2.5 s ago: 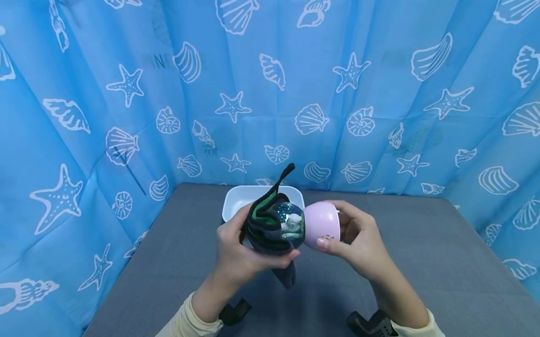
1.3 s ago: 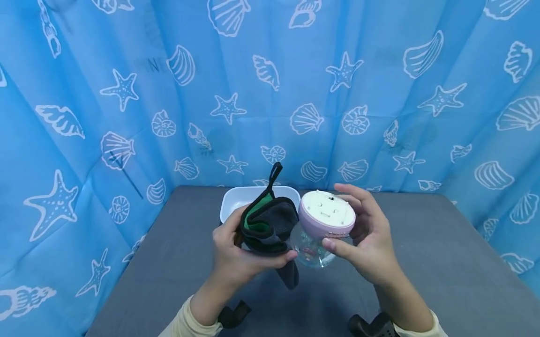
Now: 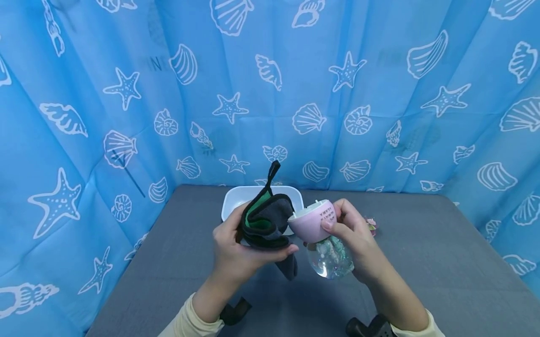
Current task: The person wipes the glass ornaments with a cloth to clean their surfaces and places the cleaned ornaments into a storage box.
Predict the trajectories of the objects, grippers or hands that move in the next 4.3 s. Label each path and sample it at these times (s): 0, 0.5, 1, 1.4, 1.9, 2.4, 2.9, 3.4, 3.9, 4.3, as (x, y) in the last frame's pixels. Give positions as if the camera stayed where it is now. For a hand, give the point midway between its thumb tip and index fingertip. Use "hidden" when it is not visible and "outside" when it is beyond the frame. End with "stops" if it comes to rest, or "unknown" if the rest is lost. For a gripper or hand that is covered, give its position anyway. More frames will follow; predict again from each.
large snow globe with pale pink base: (322, 238) (318, 245) (316, 240) (312, 235) (306, 228) (309, 229) (310, 227) (307, 224) stops
right hand: (331, 221) (322, 226) (318, 236) (317, 234) (320, 235) (322, 236) (325, 224) (323, 220) (319, 229) (320, 235)

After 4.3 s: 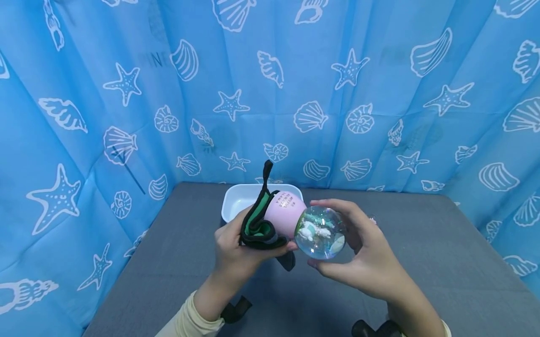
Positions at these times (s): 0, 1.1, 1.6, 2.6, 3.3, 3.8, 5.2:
right hand: (321, 234) (323, 230) (326, 223) (321, 232) (323, 227) (328, 223) (323, 225)

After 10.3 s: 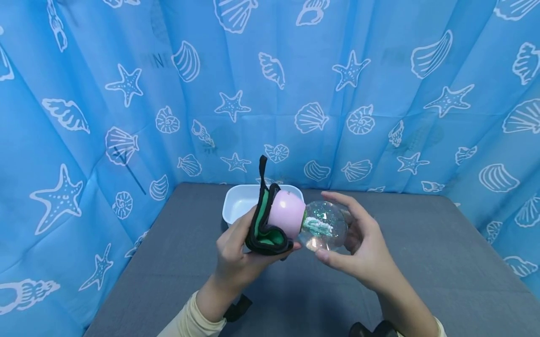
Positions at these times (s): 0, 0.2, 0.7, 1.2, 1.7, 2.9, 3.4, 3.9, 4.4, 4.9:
dark gray and green cloth: (265, 229) (260, 227) (261, 227) (264, 230) (266, 231) (265, 231) (265, 221) (262, 218) (256, 212) (253, 209)
large snow globe with pale pink base: (309, 220) (306, 217) (307, 220) (310, 224) (311, 226) (318, 218) (324, 207) (323, 202) (320, 202) (318, 205)
left hand: (287, 224) (285, 222) (286, 222) (288, 225) (290, 228) (287, 228) (284, 222) (280, 220) (273, 212) (270, 209)
right hand: (324, 220) (326, 226) (326, 226) (327, 231) (327, 228) (338, 215) (344, 207) (340, 202) (336, 200) (331, 200)

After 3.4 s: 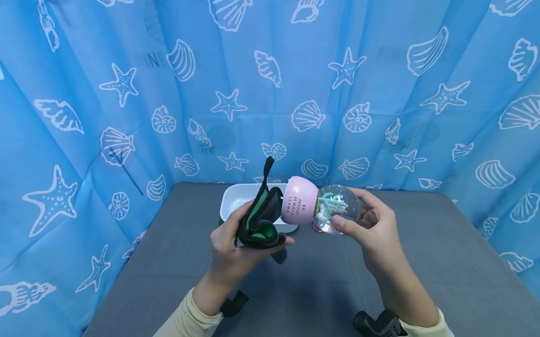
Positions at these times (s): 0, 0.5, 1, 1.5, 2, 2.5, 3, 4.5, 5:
dark gray and green cloth: (262, 221) (258, 217) (252, 212) (249, 209) (240, 203) (231, 201) (231, 202) (240, 209) (241, 210)
large snow globe with pale pink base: (321, 206) (319, 201) (316, 200) (313, 203) (308, 205) (295, 202) (285, 193) (282, 203) (282, 203)
left hand: (280, 222) (276, 219) (269, 211) (267, 208) (259, 203) (251, 201) (249, 201) (259, 208) (260, 209)
right hand: (340, 206) (337, 201) (333, 198) (328, 199) (323, 200) (309, 194) (293, 185) (287, 197) (288, 197)

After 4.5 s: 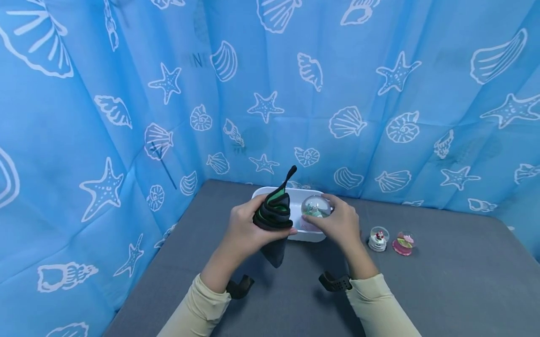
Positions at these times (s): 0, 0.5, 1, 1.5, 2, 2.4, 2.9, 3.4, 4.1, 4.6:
dark gray and green cloth: (273, 214) (274, 216) (276, 217) (276, 217) (275, 217) (276, 218) (278, 220) (279, 220) (282, 222) (287, 224)
left hand: (293, 215) (293, 216) (296, 218) (296, 218) (295, 217) (296, 218) (299, 220) (300, 221) (302, 222) (307, 224)
right hand: (318, 205) (319, 205) (331, 203) (343, 214) (358, 230) (363, 240) (362, 243) (359, 242) (356, 241) (354, 241)

